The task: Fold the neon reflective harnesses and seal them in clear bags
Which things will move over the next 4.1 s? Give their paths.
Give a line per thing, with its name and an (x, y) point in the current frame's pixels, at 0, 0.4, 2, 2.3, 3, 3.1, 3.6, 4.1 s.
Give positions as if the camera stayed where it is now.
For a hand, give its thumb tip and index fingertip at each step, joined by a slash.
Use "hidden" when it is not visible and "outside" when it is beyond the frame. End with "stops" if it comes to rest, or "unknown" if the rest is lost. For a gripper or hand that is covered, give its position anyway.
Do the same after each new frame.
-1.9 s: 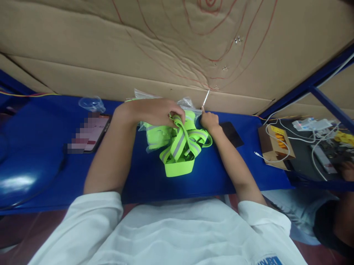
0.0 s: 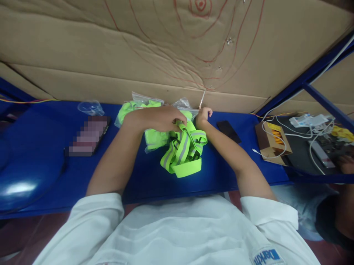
neon reflective harness with black buckle: (184, 149) (184, 150) (186, 123) (187, 124) (190, 129) (189, 127) (200, 133) (193, 138)
left hand: (179, 130)/(182, 130) (180, 130)/(182, 130) (194, 113)/(203, 96) unknown
right hand: (195, 119)/(199, 114) (196, 118)/(199, 112) (188, 141)/(179, 134) unknown

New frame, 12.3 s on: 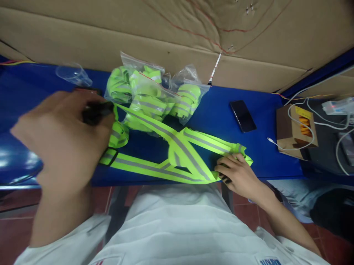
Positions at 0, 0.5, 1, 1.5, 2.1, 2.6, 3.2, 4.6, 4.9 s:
neon reflective harness with black buckle: (177, 152) (175, 146) (194, 144) (184, 146) (189, 145) (186, 134) (186, 121) (186, 94) (188, 85)
right hand: (224, 174)/(216, 173) (244, 161)/(239, 144) (248, 141)/(257, 114) (211, 148)/(202, 119) (209, 150)/(199, 118) (213, 135)/(216, 112) (230, 103)/(226, 89) unknown

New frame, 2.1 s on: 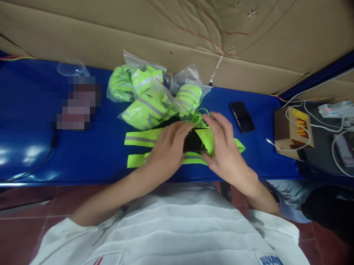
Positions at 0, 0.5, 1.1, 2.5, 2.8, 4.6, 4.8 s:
neon reflective harness with black buckle: (191, 144) (189, 132) (190, 120) (192, 93) (193, 84) (197, 95) (198, 98)
left hand: (177, 145)/(194, 125) (162, 123)/(179, 98) (172, 78)/(186, 20) (199, 61)/outside (202, 4)/outside (221, 80)/(220, 62) (227, 96)/(224, 72)
right hand: (210, 149)/(202, 117) (216, 134)/(219, 112) (233, 103)/(228, 90) unknown

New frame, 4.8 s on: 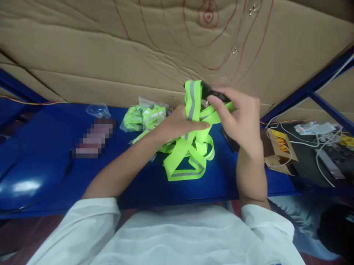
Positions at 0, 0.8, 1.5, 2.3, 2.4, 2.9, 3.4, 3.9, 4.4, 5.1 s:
neon reflective harness with black buckle: (192, 129) (191, 135) (199, 129) (196, 127) (198, 128) (190, 128) (205, 115) (206, 123) (216, 102) (202, 107)
left hand: (212, 126)/(209, 111) (210, 140)/(207, 132) (211, 140)/(206, 141) (205, 149)/(208, 144) (207, 146)/(207, 145) (203, 139)/(202, 131) (208, 143)/(209, 133) (198, 146)/(199, 139) (190, 113)/(194, 105) (204, 125)/(197, 88)
right hand: (210, 98)/(203, 100) (194, 130)/(193, 113) (203, 101)/(201, 105) (198, 106)/(202, 101) (202, 99)/(200, 105) (184, 123)/(186, 104) (204, 102)/(210, 106) (210, 92)/(196, 97) (242, 77)/(239, 76) (207, 93)/(204, 92)

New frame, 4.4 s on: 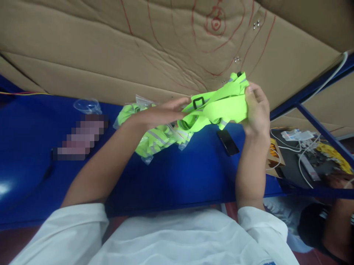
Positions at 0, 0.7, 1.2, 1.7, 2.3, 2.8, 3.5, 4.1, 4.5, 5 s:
neon reflective harness with black buckle: (218, 107) (205, 111) (201, 128) (193, 116) (201, 120) (200, 109) (201, 112) (205, 118) (207, 152) (204, 157)
left hand: (193, 116)/(196, 108) (206, 129)/(201, 91) (203, 125)/(205, 112) (199, 127)/(183, 79) (196, 126)/(213, 101) (202, 123)/(205, 101) (202, 106)/(206, 89) (191, 126)/(192, 105) (95, 150)/(88, 134) (108, 141)/(102, 127)
right hand: (246, 85)/(242, 84) (214, 98)/(209, 97) (200, 104)/(189, 105) (192, 111)/(191, 99) (200, 101)/(191, 103) unknown

